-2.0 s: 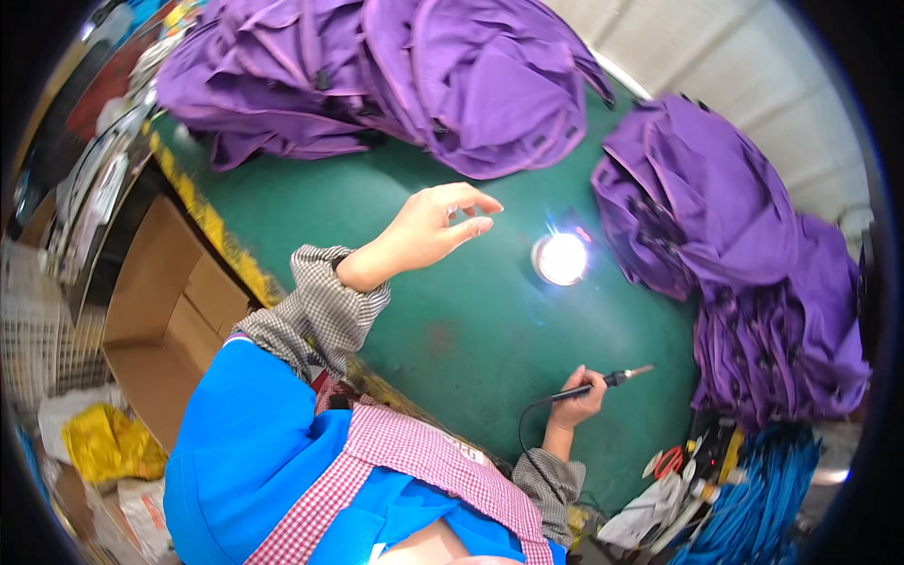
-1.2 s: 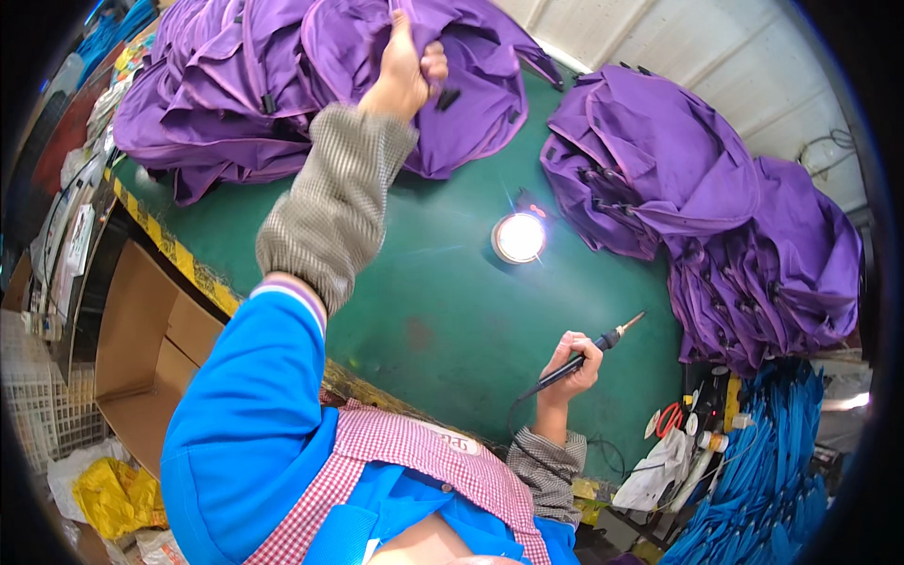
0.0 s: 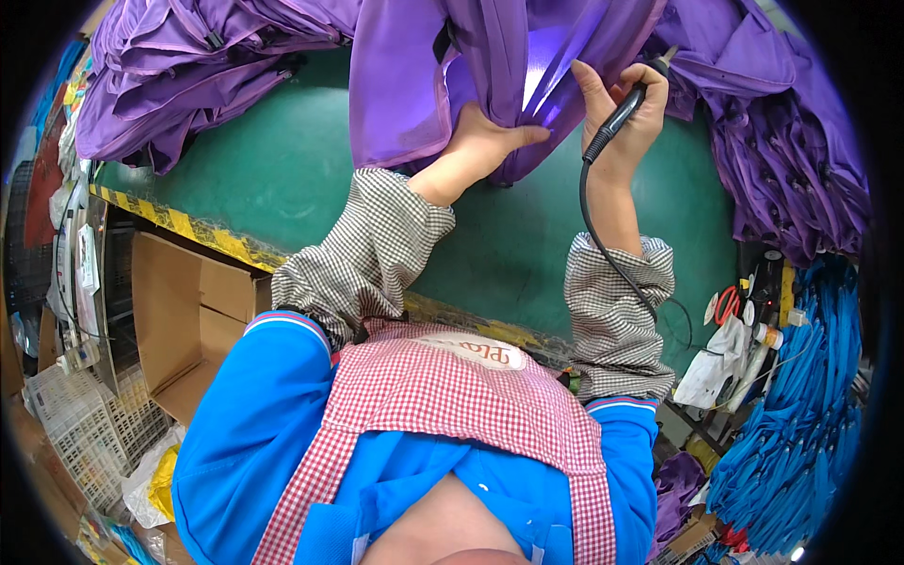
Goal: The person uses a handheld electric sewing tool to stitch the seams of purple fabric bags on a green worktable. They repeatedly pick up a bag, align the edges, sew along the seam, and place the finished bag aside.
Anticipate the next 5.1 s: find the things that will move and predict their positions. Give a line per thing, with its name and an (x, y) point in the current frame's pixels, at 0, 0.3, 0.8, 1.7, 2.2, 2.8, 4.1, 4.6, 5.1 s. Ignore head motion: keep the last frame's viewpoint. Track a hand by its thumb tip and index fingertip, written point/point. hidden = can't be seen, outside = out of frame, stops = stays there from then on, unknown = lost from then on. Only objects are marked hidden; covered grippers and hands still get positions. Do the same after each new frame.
black soldering iron: (624, 107) (628, 209) (571, 212) (586, 190) (590, 187) (613, 178) (638, 103) hidden (654, 36)
purple fabric bag: (494, 71) (490, 82) (490, 91) (542, 102) (542, 101) (534, 98) (564, 53) (552, 40) (528, 72)
left hand: (550, 134)/(531, 106) (543, 127)/(532, 97) (549, 127)/(534, 97) (531, 110)/(528, 87) (531, 124)/(532, 99) (563, 127)/(536, 82) (523, 203)/(542, 165) unknown
right hand: (574, 63)/(620, 72) (632, 227)/(629, 203) (570, 217)/(564, 208) (550, 148)/(596, 137) (562, 144)/(605, 132) (576, 148)/(620, 139) (598, 107)/(616, 95) unknown

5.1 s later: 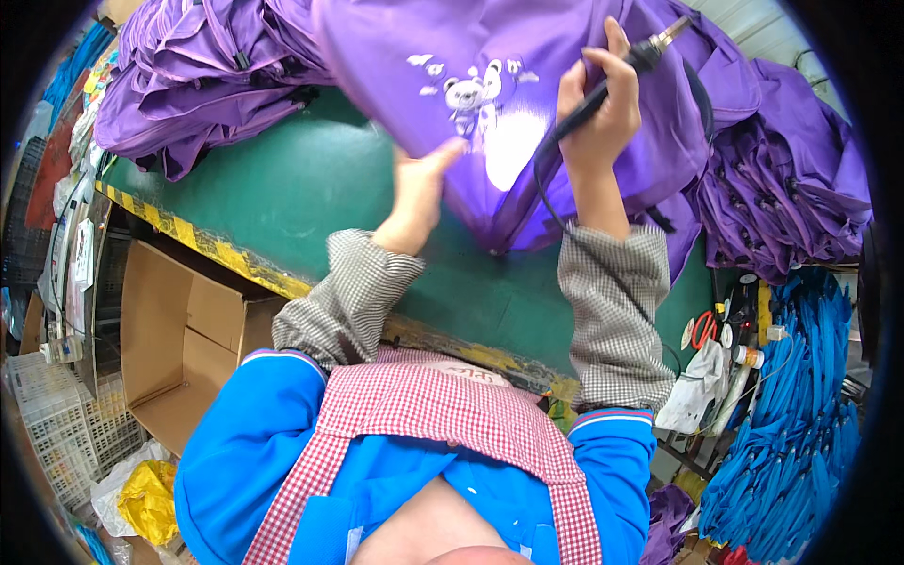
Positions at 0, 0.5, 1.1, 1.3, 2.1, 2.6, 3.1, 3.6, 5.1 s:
black soldering iron: (619, 79) (588, 87) (537, 260) (536, 248) (639, 266) (530, 273) (527, 272) (644, 246) (673, 300)
purple fabric bag: (516, 113) (569, 132) (579, 147) (577, 148) (596, 143) (608, 152) (603, 156) (626, 137) (659, 38)
left hand: (462, 142)/(437, 115) (526, 186)/(519, 171) (524, 173)/(521, 164) (525, 173)/(520, 161) (523, 157)/(513, 139) (540, 153)/(534, 138) (537, 150)/(544, 130) (544, 205)/(543, 168) (350, 74)/(326, 75)
right hand: (582, 63)/(590, 52) (572, 65)/(585, 52) (529, 258)/(526, 256) (529, 248)/(527, 248) (599, 241)/(633, 221) (523, 274)/(519, 267) (519, 275)/(517, 267) (638, 225)/(650, 223) (665, 285)/(665, 286)

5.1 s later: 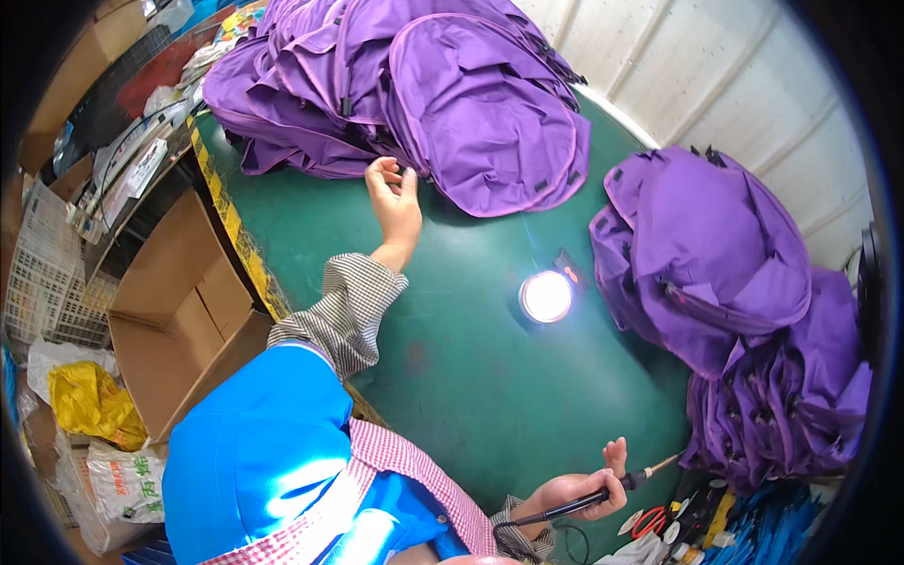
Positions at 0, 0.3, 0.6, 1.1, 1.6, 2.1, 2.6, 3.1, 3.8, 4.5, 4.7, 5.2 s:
black soldering iron: (610, 489) (604, 475) (596, 466) (604, 366) (603, 337) (544, 417) (518, 400) (544, 375) (562, 375) (572, 447) (513, 418) (590, 369)
purple fabric bag: (483, 116) (481, 109) (481, 103) (547, 168) (524, 261) (513, 276) (509, 285) (535, 297) (539, 295) (544, 304) (542, 305) (541, 271)
left hand: (421, 168)/(402, 158) (448, 151)/(446, 162) (448, 88)/(480, 118) (539, 260)/(540, 239) (523, 319)/(527, 297) (536, 329)/(540, 307) (536, 325)/(541, 308) (532, 315)/(542, 289) (531, 320)/(542, 300) (548, 332)/(558, 299) (546, 331)/(555, 302) (525, 360)/(541, 326)
right hand: (609, 473)/(609, 474) (600, 456)/(602, 456) (591, 451)/(592, 448) (585, 336)/(601, 340) (572, 296)/(605, 313) (538, 419)/(555, 398) (515, 395)/(521, 390) (537, 338)/(571, 342) (538, 339)/(574, 349) (538, 448)/(565, 430) (510, 423)/(509, 413) (554, 347)/(564, 341)

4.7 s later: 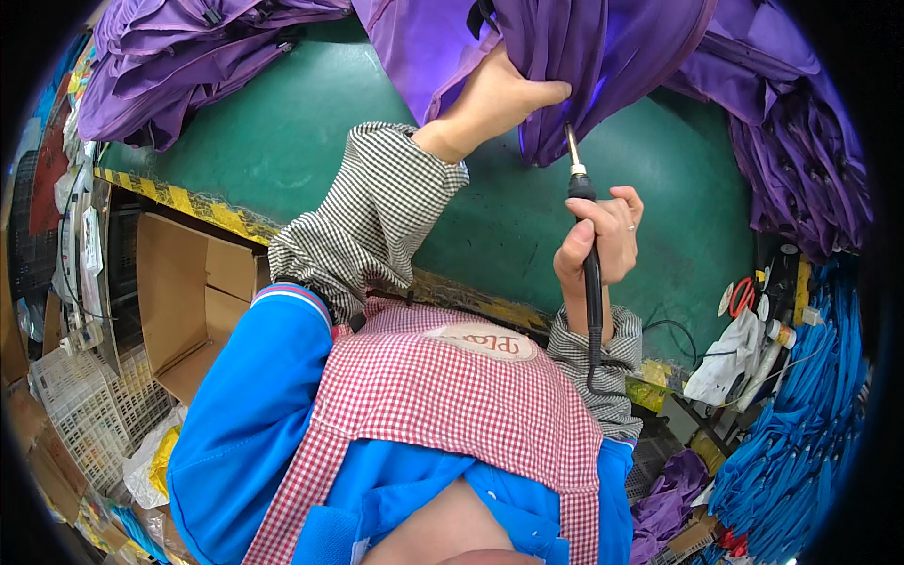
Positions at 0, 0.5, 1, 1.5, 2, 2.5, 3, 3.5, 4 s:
black soldering iron: (583, 205) (660, 102) hidden hidden (706, 45) (647, 42) (569, 249) (569, 248) (721, 176)
purple fabric bag: (548, 68) (529, 19) outside (618, 36) (564, 50) (624, 87) (631, 91) (628, 91) (608, 78)
left hand: (568, 92)/(561, 59) (561, 132)/(559, 88) unknown
right hand: (582, 213)/(576, 201) (601, 85)/(610, 75) unknown

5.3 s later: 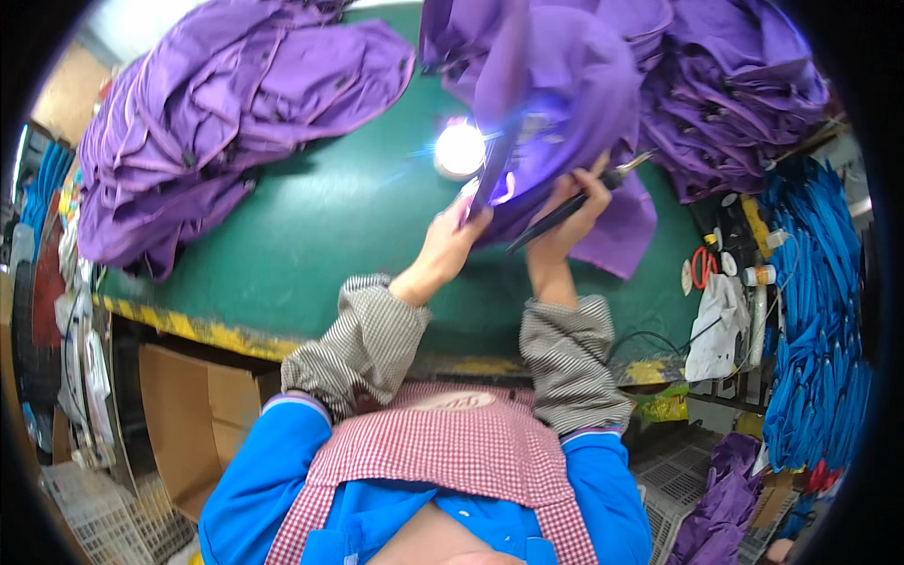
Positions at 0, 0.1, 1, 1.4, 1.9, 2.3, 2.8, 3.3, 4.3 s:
black soldering iron: (586, 196) (584, 202) (607, 218) (564, 194) (514, 180) (485, 108) (493, 117) (521, 200) (493, 225)
purple fabric bag: (551, 120) (531, 97) (537, 9) stops
purple fabric bag: (304, 82) (304, 82) (304, 82) (304, 82) (271, 78) (381, 105) (397, 145) (395, 161) (444, 155)
left hand: (477, 201)/(478, 191) (461, 181)/(470, 177) (465, 176)/(465, 163) (229, 125)/(200, 120) (207, 58)/(234, 64) (440, 178)/(417, 158) (433, 184)/(425, 164) (439, 183)/(429, 165) (438, 174)/(421, 145)
right hand: (569, 181)/(584, 178) (565, 192)/(583, 191) (587, 206)/(592, 206) (539, 188)/(544, 187) (484, 179)/(492, 175) (427, 108)/(467, 102) (438, 117)/(474, 105) (489, 206)/(515, 168) (450, 193)/(491, 166)

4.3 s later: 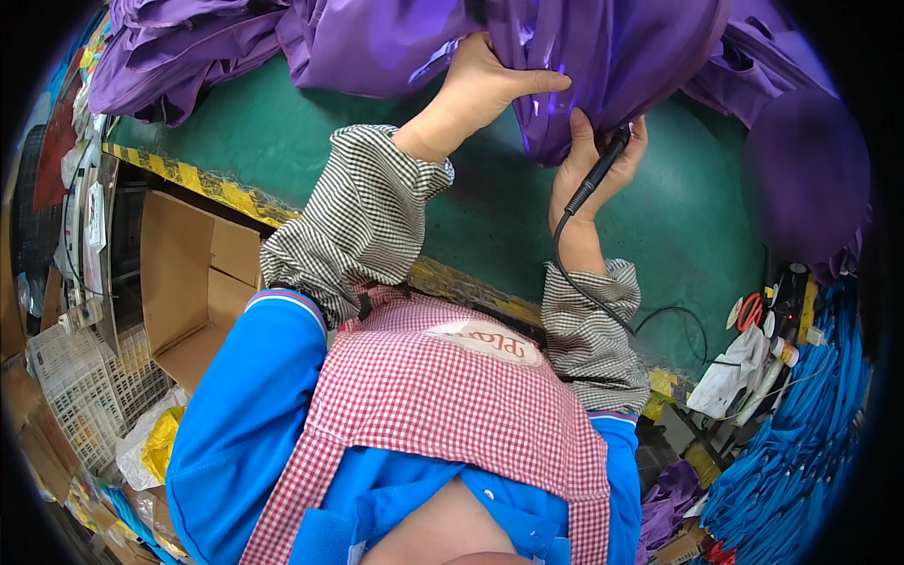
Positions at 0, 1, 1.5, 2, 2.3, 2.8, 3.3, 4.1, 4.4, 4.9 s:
black soldering iron: (600, 167) (594, 198) (650, 47) hidden hidden (699, 19) outside (674, 66) (578, 196) (676, 131)
purple fabric bag: (551, 59) (570, 62) (541, 10) (549, 19) (488, 22) (556, 23) (609, 38) (598, 50) (623, 62) (609, 58)
left hand: (569, 84)/(555, 41) (587, 93)/(581, 66) (569, 152)/(578, 107) unknown
right hand: (567, 109)/(623, 102) (588, 204)/(590, 197) (608, 31)/(615, 20) unknown

